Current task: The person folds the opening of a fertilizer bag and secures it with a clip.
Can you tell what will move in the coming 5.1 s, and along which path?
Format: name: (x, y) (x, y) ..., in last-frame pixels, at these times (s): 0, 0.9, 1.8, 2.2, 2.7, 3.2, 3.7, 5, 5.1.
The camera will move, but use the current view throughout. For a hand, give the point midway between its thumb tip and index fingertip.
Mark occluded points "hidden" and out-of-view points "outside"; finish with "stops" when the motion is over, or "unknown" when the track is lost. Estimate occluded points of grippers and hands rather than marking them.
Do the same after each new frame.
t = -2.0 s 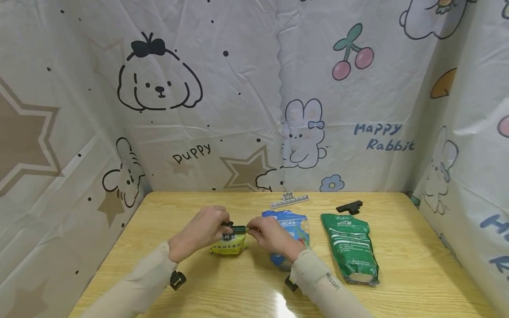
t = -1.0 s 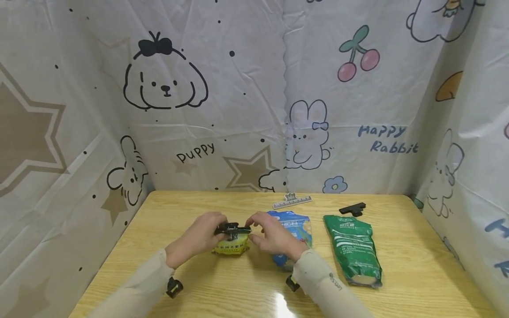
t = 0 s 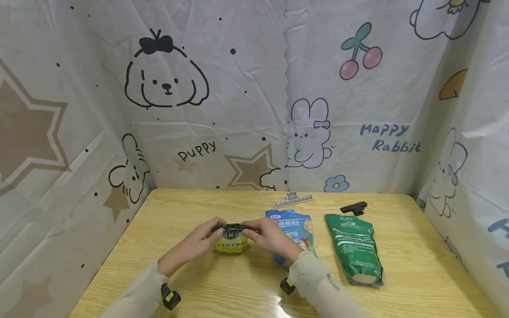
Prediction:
yellow fertilizer bag: (231, 243) (232, 242) (232, 243) (232, 242) (232, 239) (231, 236) (229, 233) stops
black plastic clip: (232, 228) (232, 226) (232, 226) (232, 224) (232, 220) (231, 216) (230, 213) stops
left hand: (223, 225) (218, 226) (219, 228) (219, 226) (219, 224) (218, 223) (218, 220) (214, 218) (214, 217)
right hand: (236, 225) (238, 227) (239, 228) (238, 227) (238, 223) (238, 221) (241, 223) (234, 237) (235, 238)

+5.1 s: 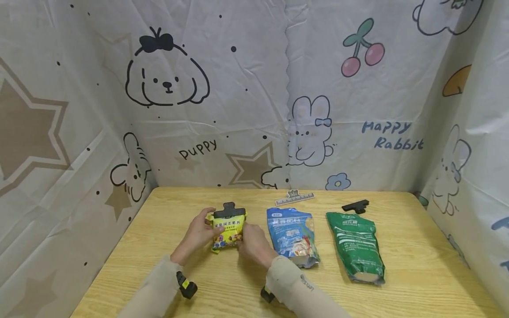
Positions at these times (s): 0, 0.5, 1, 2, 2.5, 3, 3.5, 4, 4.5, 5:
yellow fertilizer bag: (227, 231) (228, 232) (227, 231) (224, 226) (221, 222) (219, 218) (219, 217) (216, 213) (215, 217) (215, 217)
black plastic clip: (229, 210) (230, 211) (230, 210) (224, 206) (222, 202) (220, 199) (220, 199) (225, 197) (219, 199) (219, 199)
left hand: (215, 216) (217, 221) (219, 219) (214, 215) (212, 210) (210, 207) (210, 206) (229, 202) (254, 205) (264, 212)
right hand: (236, 236) (237, 237) (235, 236) (228, 230) (225, 226) (222, 222) (224, 218) (238, 198) (282, 190) (302, 202)

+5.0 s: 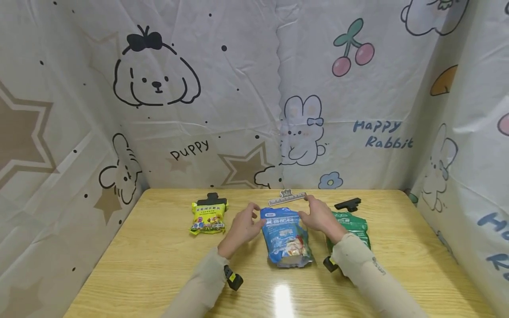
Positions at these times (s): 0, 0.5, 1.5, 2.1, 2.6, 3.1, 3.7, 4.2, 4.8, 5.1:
blue fertilizer bag: (285, 237) (286, 238) (287, 239) (287, 240) (285, 237) (280, 232) (274, 228) (273, 230) (274, 234) (274, 236)
left hand: (258, 212) (261, 217) (265, 219) (268, 217) (267, 212) (262, 206) (257, 204) (257, 207) (259, 214) (260, 217)
right hand: (295, 202) (293, 211) (289, 217) (286, 216) (285, 212) (281, 207) (276, 201) (276, 206) (278, 209) (278, 214)

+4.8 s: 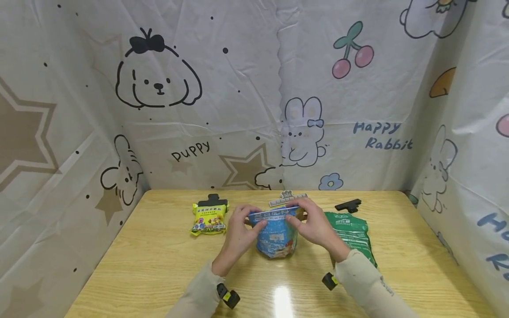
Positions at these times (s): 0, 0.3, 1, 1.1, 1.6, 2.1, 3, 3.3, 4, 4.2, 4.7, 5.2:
left hand: (260, 215) (261, 217) (271, 217) (270, 218) (268, 220) (266, 221) (259, 221) (257, 223) (251, 226) (249, 227) stops
right hand: (279, 210) (279, 214) (273, 217) (273, 218) (275, 218) (275, 221) (283, 222) (284, 222) (290, 225) (291, 225) (295, 224) (297, 224)

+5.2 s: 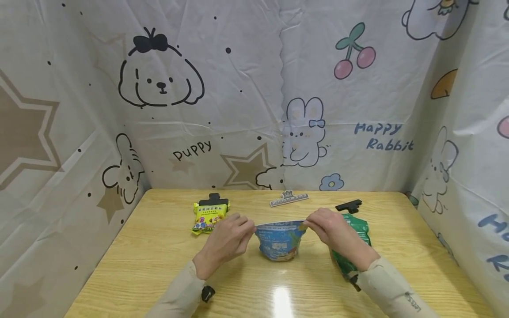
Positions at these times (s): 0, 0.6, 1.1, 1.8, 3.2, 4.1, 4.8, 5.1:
left hand: (248, 229) (273, 221) (294, 220) (291, 221) (275, 220) (260, 221) (248, 221) (255, 216)

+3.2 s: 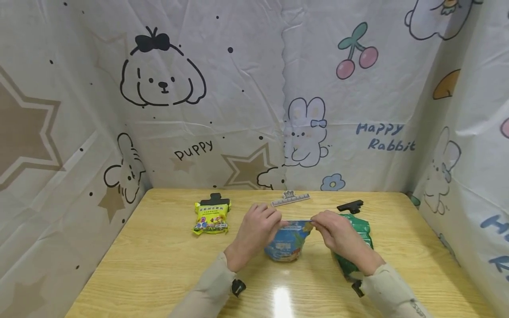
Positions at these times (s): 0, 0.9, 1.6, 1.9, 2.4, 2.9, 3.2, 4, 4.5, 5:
left hand: (276, 220) (262, 221) (249, 221) (256, 216) (273, 219) (277, 223) stops
right hand: (303, 223) (304, 222) (305, 221) (305, 220) (307, 221) (311, 221) (310, 207) (284, 188) (280, 195) (280, 199)

